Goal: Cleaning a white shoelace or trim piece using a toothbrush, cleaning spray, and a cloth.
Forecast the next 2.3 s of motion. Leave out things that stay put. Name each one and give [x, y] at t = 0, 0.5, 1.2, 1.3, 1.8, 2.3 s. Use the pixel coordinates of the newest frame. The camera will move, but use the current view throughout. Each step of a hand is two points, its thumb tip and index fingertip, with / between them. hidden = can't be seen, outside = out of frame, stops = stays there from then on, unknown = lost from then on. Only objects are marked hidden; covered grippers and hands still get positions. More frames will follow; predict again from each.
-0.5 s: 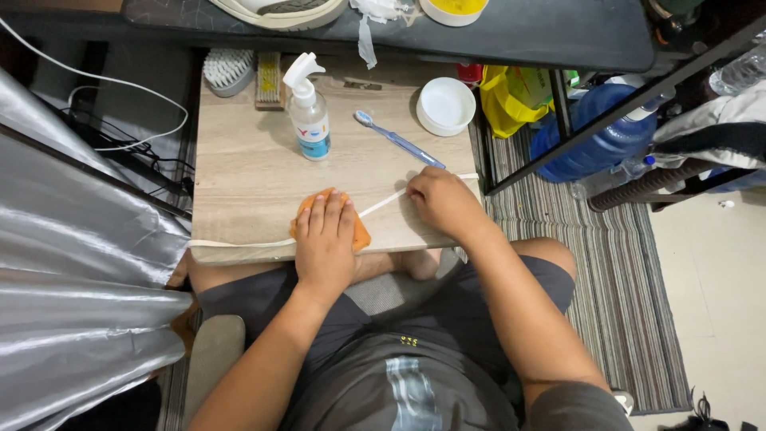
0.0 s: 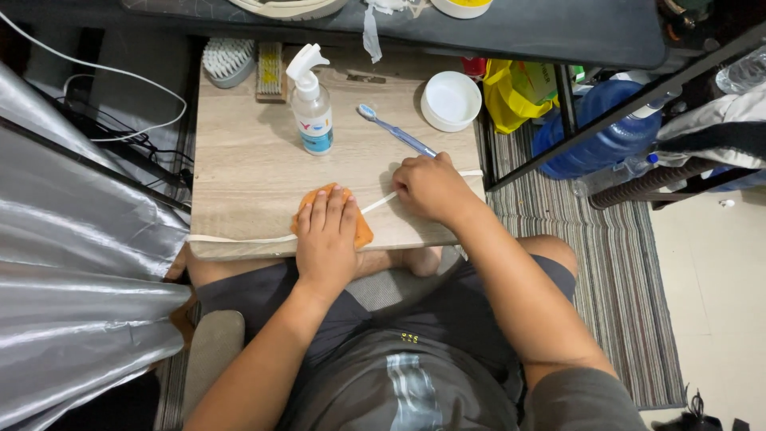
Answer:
right hand: [401, 191]/[402, 192] [406, 187]/[408, 189] [399, 196]/[400, 194] [399, 193]/[401, 192] [412, 181]/[411, 178] [399, 195]/[397, 181]

